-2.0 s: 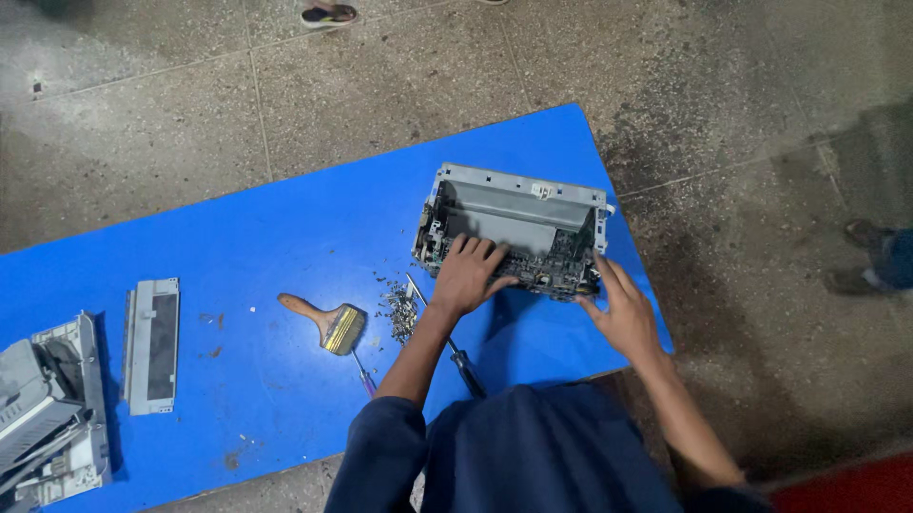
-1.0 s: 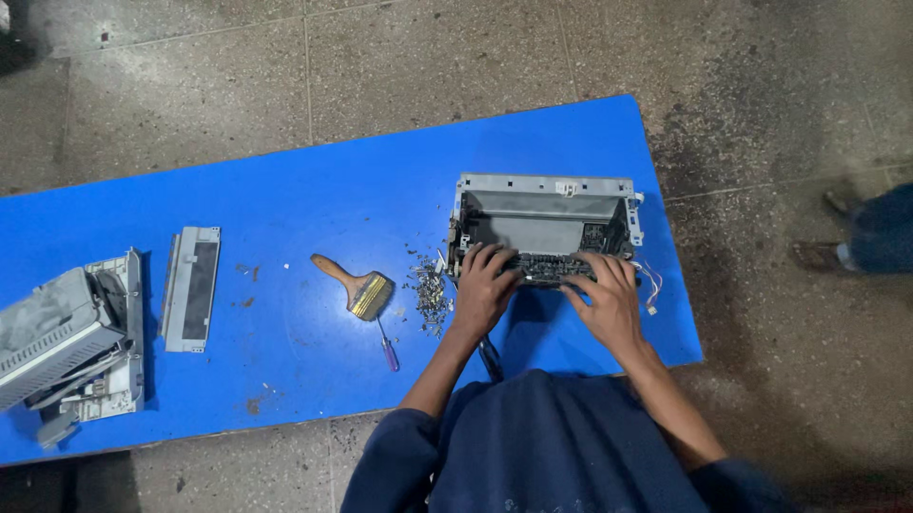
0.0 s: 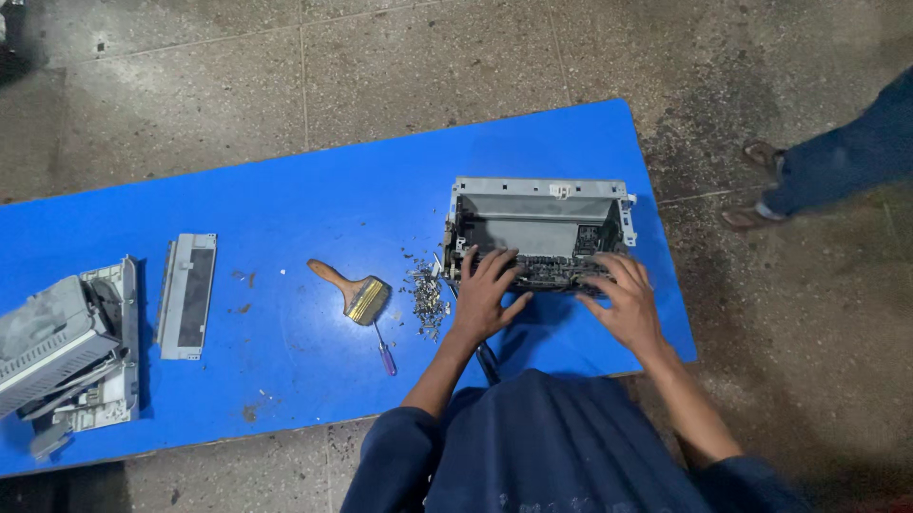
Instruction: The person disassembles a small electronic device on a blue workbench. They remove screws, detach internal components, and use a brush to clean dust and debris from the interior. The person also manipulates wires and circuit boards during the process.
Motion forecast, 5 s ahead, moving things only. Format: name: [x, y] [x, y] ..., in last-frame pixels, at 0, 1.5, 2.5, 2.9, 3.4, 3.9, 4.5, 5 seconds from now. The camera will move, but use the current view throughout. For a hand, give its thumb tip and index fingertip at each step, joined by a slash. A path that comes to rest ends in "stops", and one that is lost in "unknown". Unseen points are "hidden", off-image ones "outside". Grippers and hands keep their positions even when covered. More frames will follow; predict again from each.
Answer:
left hand: [530, 296]/[523, 269] [521, 293]/[517, 281] [527, 292]/[521, 276] [523, 291]/[525, 278] [523, 293]/[527, 280] [523, 291]/[531, 280] [472, 296]/[460, 289] [493, 293]/[482, 285]
right hand: [582, 299]/[586, 279] [568, 293]/[573, 288] [561, 310]/[567, 302] [558, 291]/[562, 281] [562, 293]/[566, 284] [561, 287]/[563, 279] [540, 288]/[546, 277] [586, 269]/[591, 258]

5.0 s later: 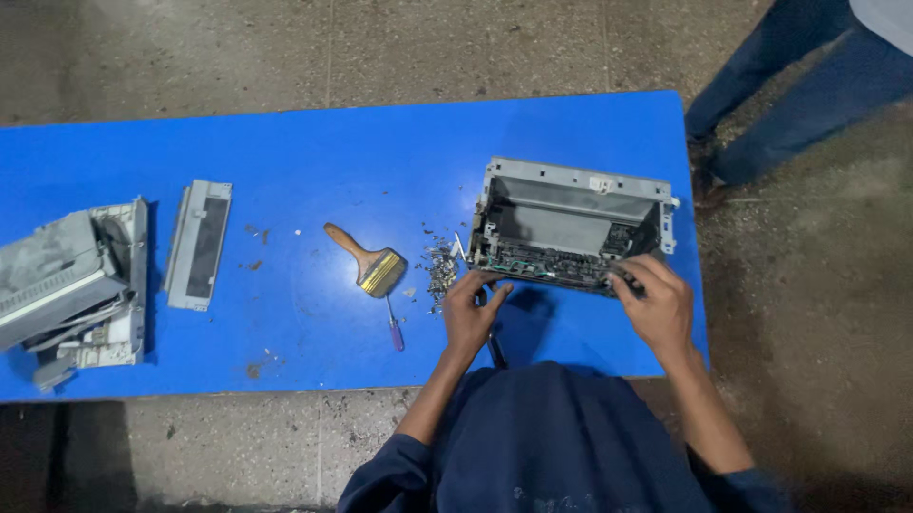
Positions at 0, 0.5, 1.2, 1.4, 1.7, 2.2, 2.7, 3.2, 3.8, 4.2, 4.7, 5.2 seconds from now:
left hand: [508, 288]/[498, 278] [565, 326]/[562, 313] [543, 323]/[545, 318] [530, 317]/[531, 313] [525, 277]/[541, 279] [521, 275]/[538, 281] [520, 276]/[538, 283] [504, 287]/[507, 283] [552, 285]/[547, 279] [549, 291]/[540, 287] [550, 292]/[549, 282] [547, 300]/[541, 271]
right hand: [609, 276]/[616, 265] [660, 309]/[670, 298] [620, 319]/[625, 313] [590, 327]/[591, 311] [569, 323]/[556, 310] [563, 344]/[584, 294] [559, 336]/[579, 290] [598, 308]/[601, 300] [574, 293]/[577, 285] [573, 293]/[577, 284] [574, 292]/[577, 283] [573, 293]/[578, 272]

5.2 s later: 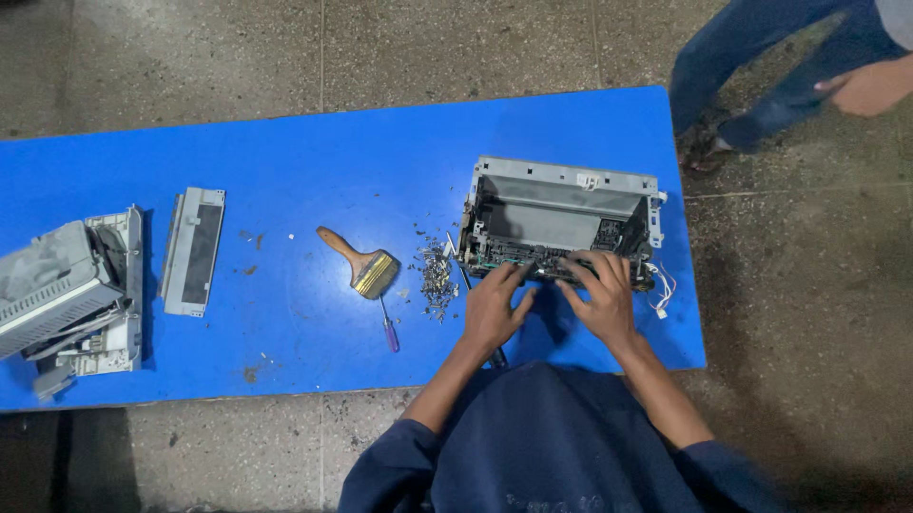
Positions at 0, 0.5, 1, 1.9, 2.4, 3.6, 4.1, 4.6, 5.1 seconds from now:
wooden-handled paintbrush: [361, 264] [361, 264] [366, 261] [360, 257] [534, 349] [541, 320] [632, 322] [574, 276] [535, 296]
left hand: [533, 292]/[527, 263] [389, 274]/[350, 268] [394, 262]/[356, 264] [383, 251]/[366, 254] [525, 339]/[529, 322] [527, 276]/[530, 282] [526, 277]/[531, 284] stops
right hand: [558, 285]/[563, 264] [568, 285]/[572, 269] [531, 280]/[532, 269] [533, 285]/[533, 280] [548, 343]/[536, 321] [553, 359]/[547, 308] [610, 332]/[610, 306] [553, 269]/[561, 241] [539, 302]/[553, 297]

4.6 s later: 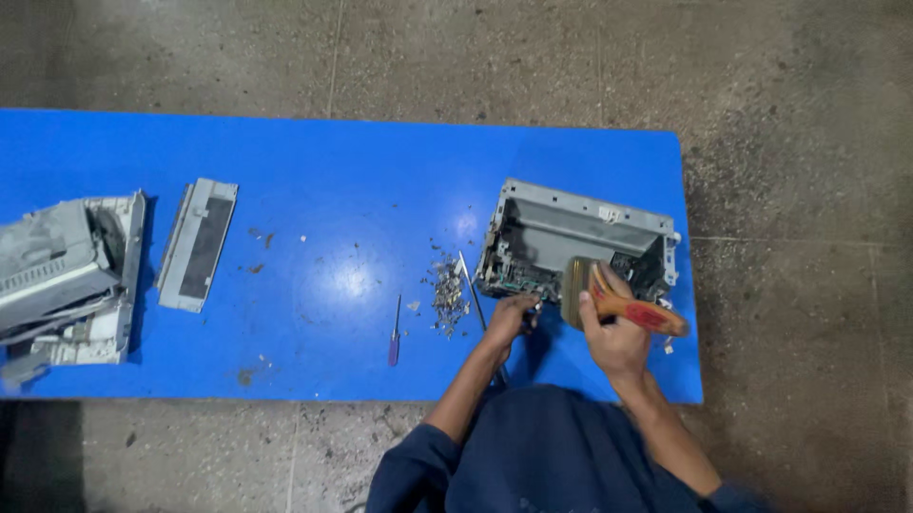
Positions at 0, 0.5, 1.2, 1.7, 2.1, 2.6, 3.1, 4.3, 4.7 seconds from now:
wooden-handled paintbrush: [611, 304] [559, 319] [556, 293] [607, 291] [590, 281] [592, 293] [583, 295] [636, 298] [626, 303]
right hand: [575, 293]/[586, 266] [552, 323]/[563, 318] [546, 305]/[558, 277] [589, 298]/[589, 272] [598, 295]/[595, 271] [595, 307]/[584, 279] [588, 302]/[584, 281] [618, 302]/[627, 285] [623, 302]/[632, 292]

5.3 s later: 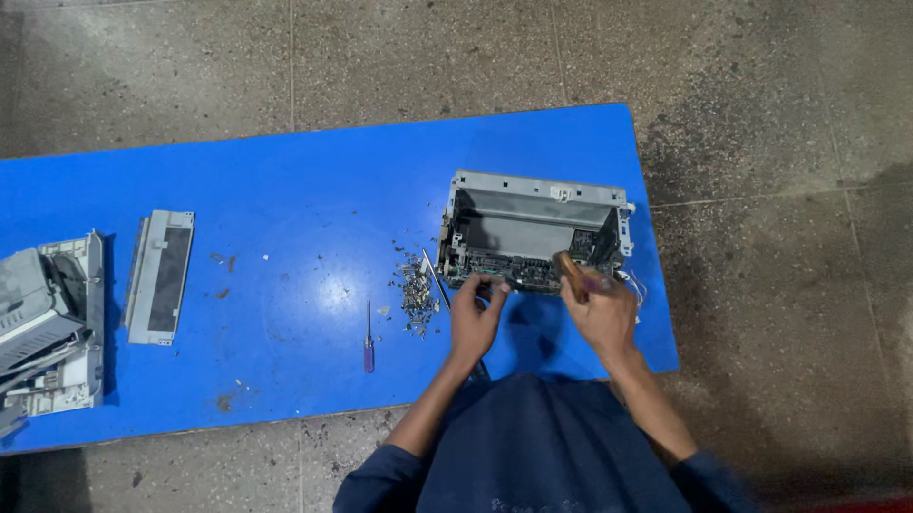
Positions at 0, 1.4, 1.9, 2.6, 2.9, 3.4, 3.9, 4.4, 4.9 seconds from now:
wooden-handled paintbrush: [573, 276] [609, 317] [612, 289] [578, 258] [600, 258] [602, 257] [609, 253] [597, 257] [575, 262]
left hand: [507, 286]/[502, 284] [528, 297]/[515, 263] [531, 293]/[521, 257] stops
right hand: [579, 282]/[590, 274] [598, 310]/[610, 285] [601, 280]/[617, 255] [571, 260]/[580, 233] [590, 262]/[599, 238] [588, 256]/[597, 229] [589, 255]/[601, 229] [585, 257]/[597, 234] [564, 267]/[569, 238]

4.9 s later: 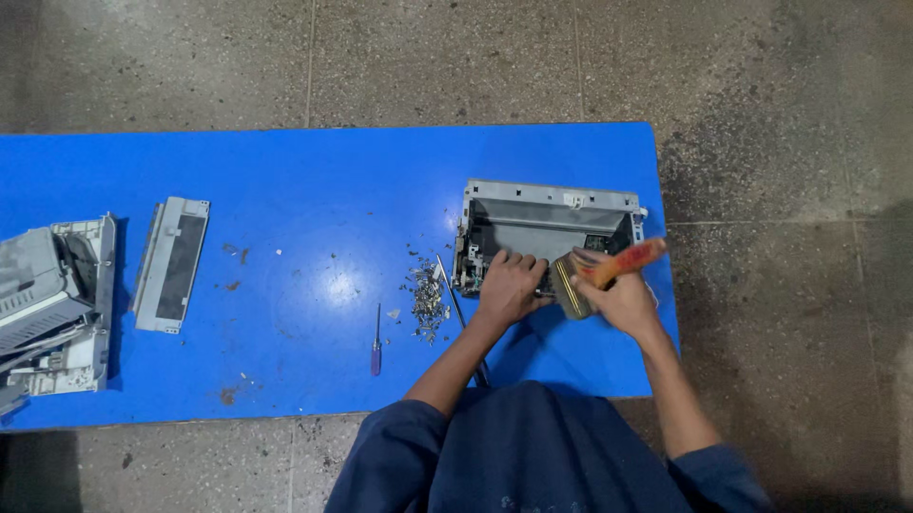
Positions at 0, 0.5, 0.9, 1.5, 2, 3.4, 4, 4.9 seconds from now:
gray printer chassis: [549, 241] [549, 241] [549, 241] [549, 241] [549, 241] [532, 250] [565, 274] [572, 280]
wooden-handled paintbrush: [598, 276] [524, 353] [341, 361] [291, 366] stops
long black-handled screwdriver: [465, 329] [465, 329] [469, 329] [499, 358] [671, 376] [603, 365] [644, 346] hidden
left hand: [550, 304]/[540, 271] [518, 374]/[510, 326] [335, 333]/[329, 331] [401, 343]/[375, 308] [541, 358]/[545, 379] [579, 317]/[576, 277] [550, 353]/[532, 289] [555, 360]/[521, 293]
right hand: [583, 280]/[590, 251] [527, 375]/[532, 359] [463, 369]/[475, 334] [518, 389]/[524, 369] [717, 375]/[751, 350] [543, 374]/[523, 355] [677, 301]/[678, 284] [617, 290]/[615, 281]

